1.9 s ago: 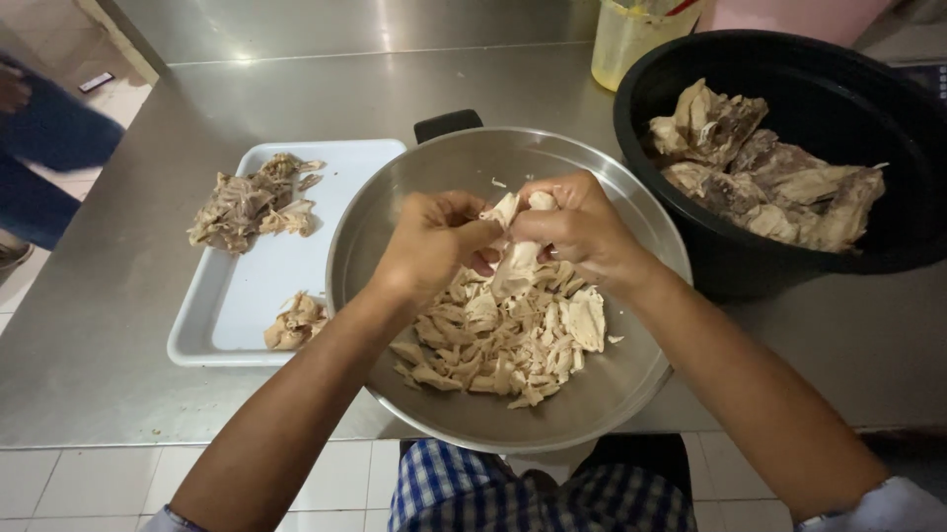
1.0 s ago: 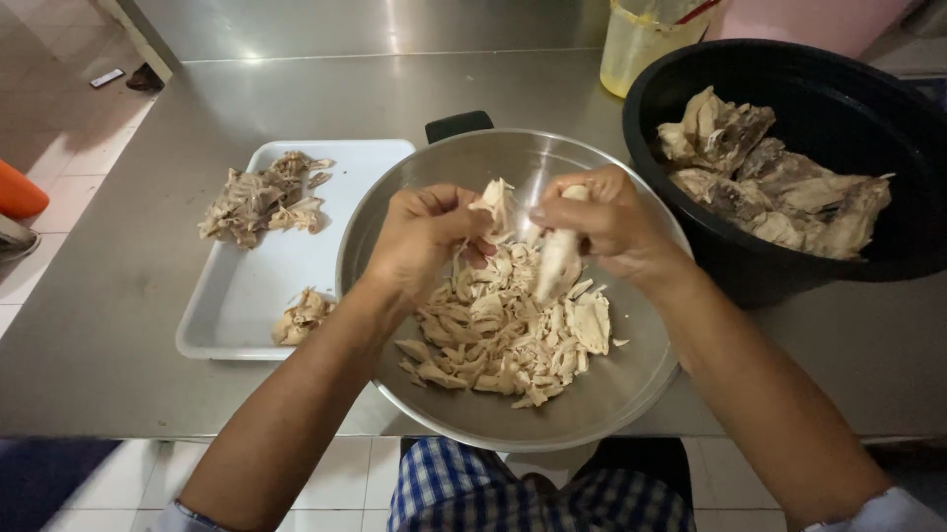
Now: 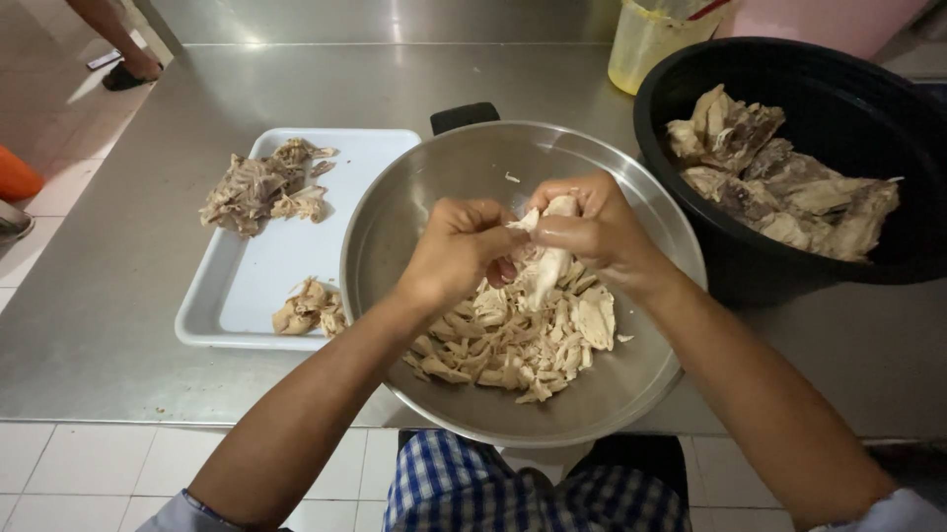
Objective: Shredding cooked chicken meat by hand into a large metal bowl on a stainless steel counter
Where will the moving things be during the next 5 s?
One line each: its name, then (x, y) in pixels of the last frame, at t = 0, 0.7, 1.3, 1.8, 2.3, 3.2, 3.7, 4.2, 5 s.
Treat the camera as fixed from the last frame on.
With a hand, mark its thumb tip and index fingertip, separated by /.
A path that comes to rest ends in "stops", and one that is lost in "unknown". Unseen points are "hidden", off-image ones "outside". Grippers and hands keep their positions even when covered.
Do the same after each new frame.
long strip of cooked chicken: (552, 251) (559, 240) (557, 228) (568, 251) (579, 245) (584, 239) (593, 242) (572, 233) (530, 172)
left hand: (523, 235)/(520, 242) (498, 213)/(506, 220) (483, 217)/(488, 220) (525, 244)/(521, 248) (517, 249)/(510, 253) (560, 202)/(558, 215) (564, 212)/(557, 219) (500, 220)/(487, 230) (542, 169)/(547, 201)
right hand: (535, 233)/(533, 227) (536, 220)/(537, 211) (537, 205)/(545, 205) (557, 221)/(555, 228) (566, 216)/(565, 215) (559, 211)/(555, 207) (558, 220)/(566, 217) (554, 198)/(558, 209) (563, 186)/(567, 174)

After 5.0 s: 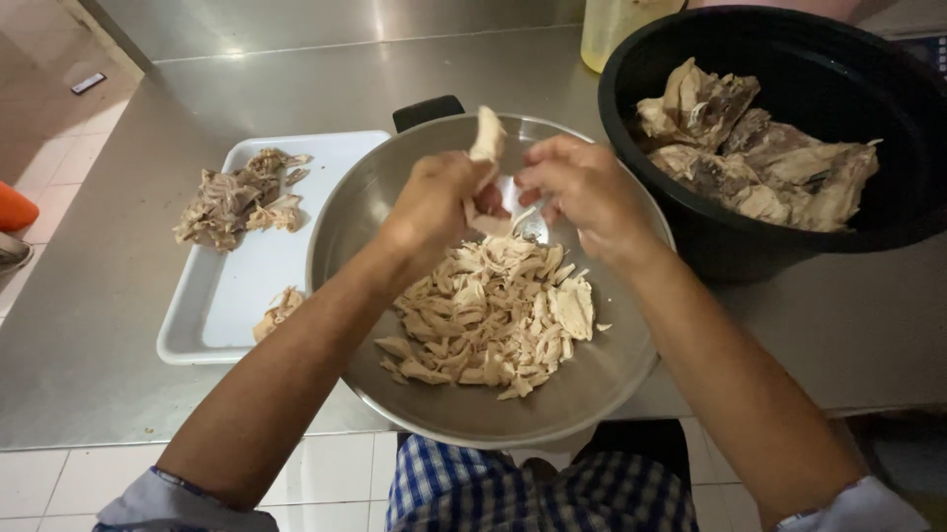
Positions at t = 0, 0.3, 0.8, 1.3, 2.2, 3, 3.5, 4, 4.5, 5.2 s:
long strip of cooked chicken: (482, 166) (468, 146) (469, 145) (456, 151) (477, 160) (482, 162) (483, 167) (477, 173) (494, 185) (491, 187)
left hand: (495, 161)/(503, 194) (462, 151)/(490, 161) (469, 149)/(481, 162) (423, 126)/(449, 139) (486, 183)/(486, 133) (471, 180)/(479, 155) (485, 177)/(473, 171) (492, 193)/(493, 192) (506, 202)/(505, 207) (512, 194)/(510, 197)
right hand: (521, 177)/(527, 164) (490, 189)/(489, 179) (509, 197)/(502, 189) (519, 171)/(522, 163) (505, 182)/(501, 188) (512, 197)/(510, 193) (504, 167)/(504, 160) (491, 197)/(495, 183) (504, 207)/(508, 206) (514, 196)/(511, 192)

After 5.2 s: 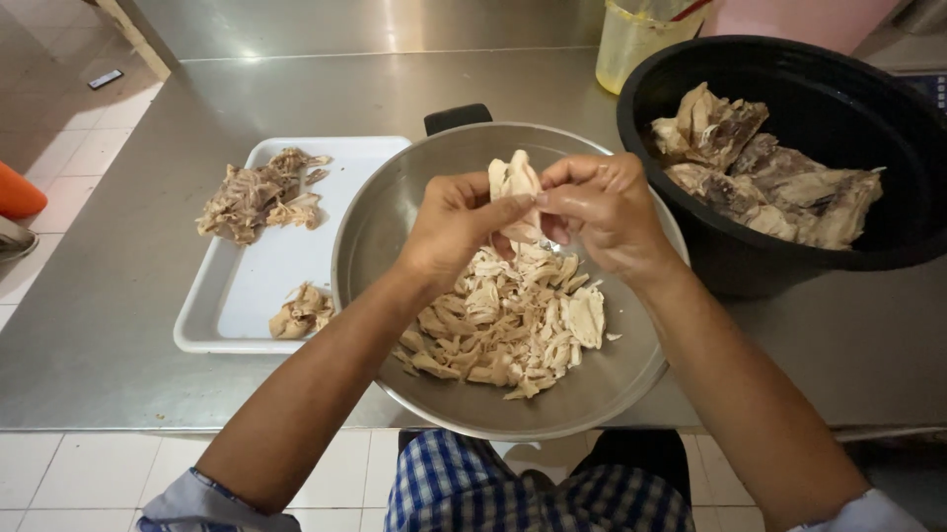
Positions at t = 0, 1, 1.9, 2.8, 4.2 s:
long strip of cooked chicken: (516, 192) (516, 199) (519, 198) (531, 208) (494, 192)
left hand: (537, 200)/(534, 202) (535, 215)/(527, 220) (527, 220)/(520, 232) (512, 209)/(509, 214) (503, 202)/(494, 201)
right hand: (538, 202)/(535, 198) (536, 215)/(533, 218) (536, 216)/(533, 220) (558, 221)/(549, 216) (540, 202)/(532, 210)

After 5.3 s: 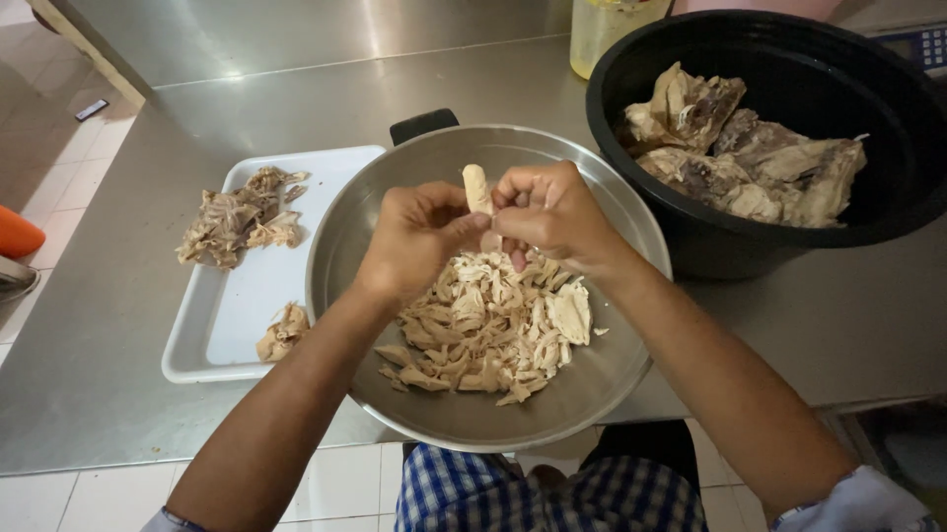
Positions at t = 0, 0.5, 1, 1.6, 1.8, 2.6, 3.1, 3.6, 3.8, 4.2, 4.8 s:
long strip of cooked chicken: (478, 197) (474, 193) (488, 205) (495, 204) (488, 207) (481, 216) (473, 201) (479, 206) (475, 197) (488, 201) (510, 210)
left hand: (499, 215)/(489, 209) (480, 218)/(485, 216) (488, 231)/(495, 226) (490, 228)/(496, 235) (459, 207)/(466, 214) (480, 232)/(483, 237) (478, 223)/(481, 227) (488, 221)/(493, 217) (486, 213)/(489, 217) (484, 216)/(492, 217) (505, 223)/(504, 239)
right hand: (492, 223)/(493, 219) (526, 211)/(526, 220) (490, 228)/(494, 225) (496, 228)/(503, 232) (519, 217)/(518, 218) (491, 249)/(491, 249) (522, 217)/(519, 217) (494, 212)/(483, 199) (502, 205)/(499, 188) (497, 219)/(487, 202) (517, 223)/(509, 220)

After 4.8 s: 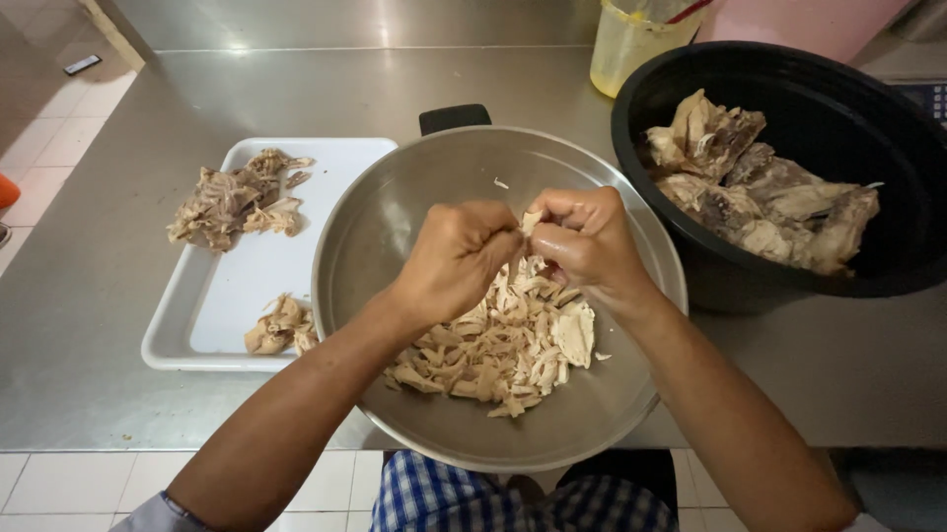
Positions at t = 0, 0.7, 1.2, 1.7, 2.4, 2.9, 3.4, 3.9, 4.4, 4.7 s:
flat chunk of white chicken: (574, 334) (574, 334) (574, 334) (574, 334) (574, 334) (574, 334) (544, 263) (524, 248) stops
small ragged chicken piece: hidden hidden (462, 290) (437, 199) (492, 185) (469, 183) hidden hidden hidden hidden
small pale chicken piece: hidden hidden hidden hidden hidden hidden hidden hidden (498, 260) (504, 233)
left hand: (522, 239)/(520, 255) (437, 207)/(431, 219) (409, 212)/(419, 220) (446, 225)/(451, 235) (491, 204)/(489, 228) (465, 204)/(462, 237) (478, 222)/(463, 249) (463, 227)/(458, 237) (488, 261)/(477, 274) (497, 248)/(497, 257)
right hand: (535, 240)/(528, 237) (526, 232)/(545, 244) (454, 279)/(465, 280) (439, 212)/(431, 207) (498, 213)/(502, 203) (553, 272)/(565, 284) (545, 296)/(538, 259) (551, 348)/(563, 336) (509, 269)/(495, 253) (504, 247)/(504, 228)

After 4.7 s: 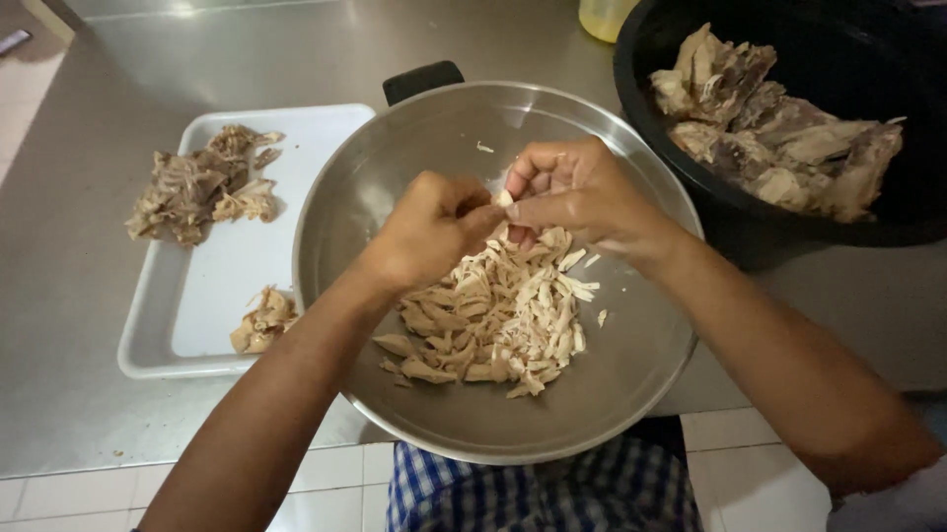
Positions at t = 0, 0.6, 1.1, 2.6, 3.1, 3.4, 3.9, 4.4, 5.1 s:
small pale chicken piece: (505, 201) (504, 192) (507, 186) (537, 200) hidden hidden hidden hidden hidden
small tapered chicken piece: (426, 371) (426, 371) (426, 371) (426, 371) (438, 305) (445, 264) (493, 167) (490, 158) (488, 181)
left hand: (498, 218)/(498, 228) (499, 207)/(502, 212) (504, 199)/(509, 206) (500, 202)/(515, 200) (476, 176)/(471, 192) (445, 165)/(436, 197) (486, 184)/(501, 172) (484, 174)/(481, 175) (498, 197)/(488, 219)
right hand: (507, 217)/(505, 196) (510, 204)/(510, 188) (517, 202)/(513, 188) (539, 202)/(534, 193) (420, 372)/(413, 365) (465, 272)/(450, 279) (488, 189)/(486, 190) (491, 175)/(486, 172) (501, 192)/(495, 210)

